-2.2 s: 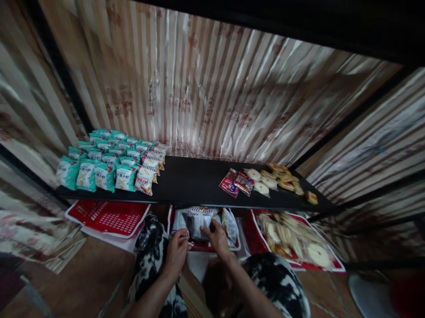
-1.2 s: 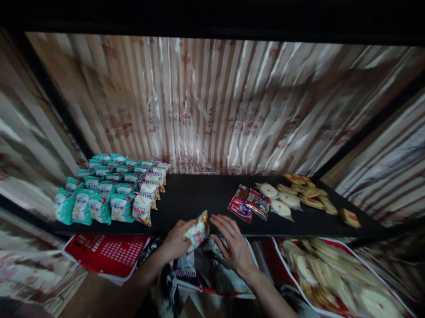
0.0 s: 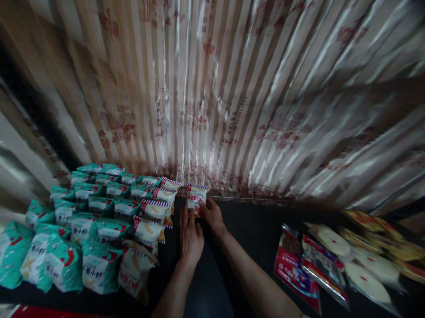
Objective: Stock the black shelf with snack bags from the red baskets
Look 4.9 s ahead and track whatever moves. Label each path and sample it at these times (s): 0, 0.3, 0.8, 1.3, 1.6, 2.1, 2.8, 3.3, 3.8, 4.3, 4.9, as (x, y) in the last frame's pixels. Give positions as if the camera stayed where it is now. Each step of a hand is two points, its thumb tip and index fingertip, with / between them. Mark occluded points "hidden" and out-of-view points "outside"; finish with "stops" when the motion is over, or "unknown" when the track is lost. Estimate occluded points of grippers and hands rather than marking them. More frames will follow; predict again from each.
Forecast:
white snack bag with striped edges: (196, 198) (189, 194) (189, 195) (187, 197) (188, 200) stops
left hand: (196, 225)/(194, 209) (189, 219)/(186, 206) (189, 220)/(188, 208) (189, 221)/(188, 209) (194, 237)/(200, 226) outside outside outside outside outside outside/(207, 303)
right hand: (200, 201)/(200, 199) (193, 197)/(193, 197) (194, 198)/(195, 200) (196, 200)/(198, 198) (222, 243)/(219, 234) outside outside outside outside outside outside

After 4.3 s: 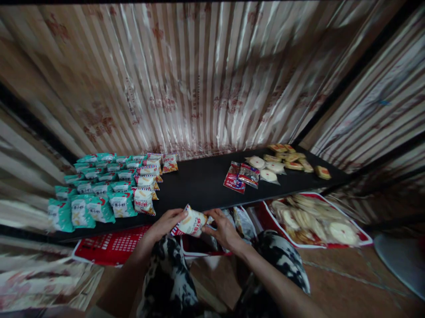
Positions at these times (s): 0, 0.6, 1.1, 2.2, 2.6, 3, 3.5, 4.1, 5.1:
white snack bag with striped edges: (191, 222) (188, 203) (177, 170) (168, 163) stops
white snack bag with striped edges: (244, 223) (244, 223) hidden hidden hidden hidden (240, 221) (236, 227) (187, 203)
left hand: (188, 213)/(191, 216) (182, 196)/(183, 193) (178, 186)/(174, 177) (172, 183)/(170, 174) (173, 184)/(172, 176) (190, 204)/(196, 199) (232, 262)/(235, 251) (226, 234)/(227, 232) (186, 208)/(184, 201)
right hand: (202, 228)/(202, 216) (189, 213)/(189, 201) (177, 176)/(181, 170) (172, 171)/(173, 169) (175, 172)/(178, 169) (220, 205)/(221, 203) (241, 231)/(245, 218) (249, 231)/(243, 224) (188, 203)/(188, 202)

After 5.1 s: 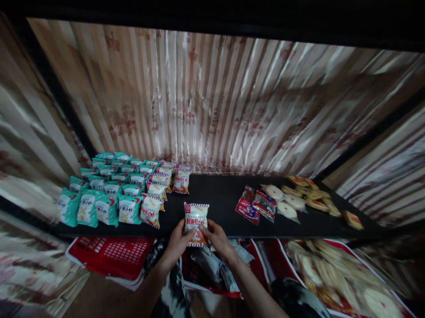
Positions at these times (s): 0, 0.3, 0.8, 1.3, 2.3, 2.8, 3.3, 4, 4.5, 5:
white snack bag with striped edges: (195, 223) (189, 205) (181, 186) stops
white snack bag with striped edges: hidden hidden hidden hidden hidden hidden (199, 249) (198, 246) (208, 261) (205, 264)
red plastic basket with white rim: (222, 268) (222, 268) (222, 268) (222, 268) (220, 264) (219, 265) (211, 269) (213, 271) stops
left hand: (195, 229)/(192, 220) (182, 215)/(180, 205) (178, 212)/(178, 196) (176, 210)/(178, 196) (199, 288)/(205, 280) (201, 305)/(200, 291) outside/(190, 317) (186, 256)/(184, 239) (195, 254)/(193, 244) (199, 261)/(197, 248)
right hand: (199, 225)/(197, 223) (190, 207)/(190, 206) unknown

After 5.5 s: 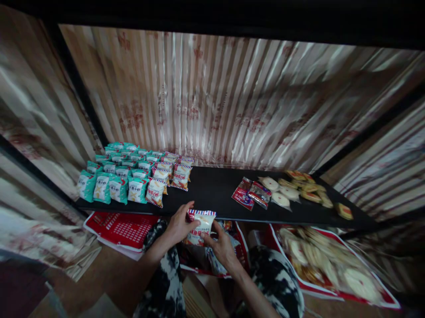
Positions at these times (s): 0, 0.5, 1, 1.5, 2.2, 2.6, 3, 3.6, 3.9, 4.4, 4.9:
white snack bag with striped edges: (201, 227) (189, 187) (179, 181) stops
white snack bag with striped edges: hidden hidden hidden hidden hidden hidden hidden (214, 228) (214, 237) (205, 237) (200, 232)
left hand: (196, 221)/(194, 203) (185, 208)/(182, 194) (177, 201)/(176, 190) (176, 201)/(177, 188) (176, 199)/(176, 186) (178, 199)/(177, 186) (186, 210)/(191, 207) unknown
right hand: (201, 232)/(203, 220) (187, 193)/(192, 187) (178, 185)/(182, 180) (180, 184)/(188, 177) unknown

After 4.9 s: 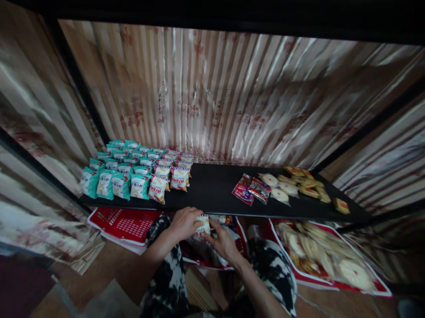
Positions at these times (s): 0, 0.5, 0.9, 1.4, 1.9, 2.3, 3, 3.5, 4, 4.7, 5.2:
white snack bag with striped edges: (202, 226) (190, 192) (178, 188) stops
white snack bag with striped edges: hidden hidden hidden hidden hidden (217, 228) (216, 229) (223, 223) (221, 223) (222, 197) (215, 181)
left hand: (201, 222)/(205, 215) (180, 216)/(186, 203) (171, 211)/(175, 201) (171, 210)/(176, 198) (171, 208)/(175, 198) (187, 221)/(194, 217) (210, 248)/(212, 233) (217, 233)/(207, 217) (217, 226)/(211, 224) (218, 199)/(215, 199) (211, 182)/(208, 181)
right hand: (204, 233)/(203, 220) (189, 197)/(191, 193) (180, 191)/(182, 186) (181, 194)/(185, 188) (185, 199)/(190, 191) (218, 233)/(218, 226) (229, 237)/(221, 227) (232, 219)/(226, 217) (237, 212)/(232, 212) (226, 203)/(221, 203) (219, 182)/(215, 184)

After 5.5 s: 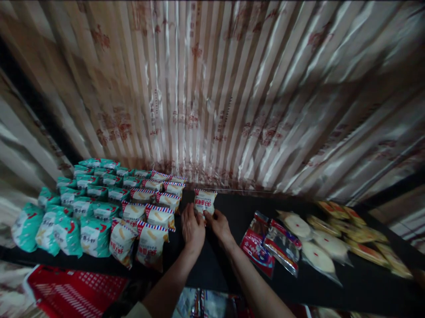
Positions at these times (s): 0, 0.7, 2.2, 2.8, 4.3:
white snack bag with striped edges: (204, 203) (193, 189) stops
white snack bag with striped edges: hidden hidden outside outside (198, 210)
left hand: (197, 214)/(195, 205) (194, 203)/(193, 197) outside outside (194, 240)/(191, 221)
right hand: (205, 210)/(206, 213) (196, 195)/(201, 190) outside outside (202, 216)/(205, 209)

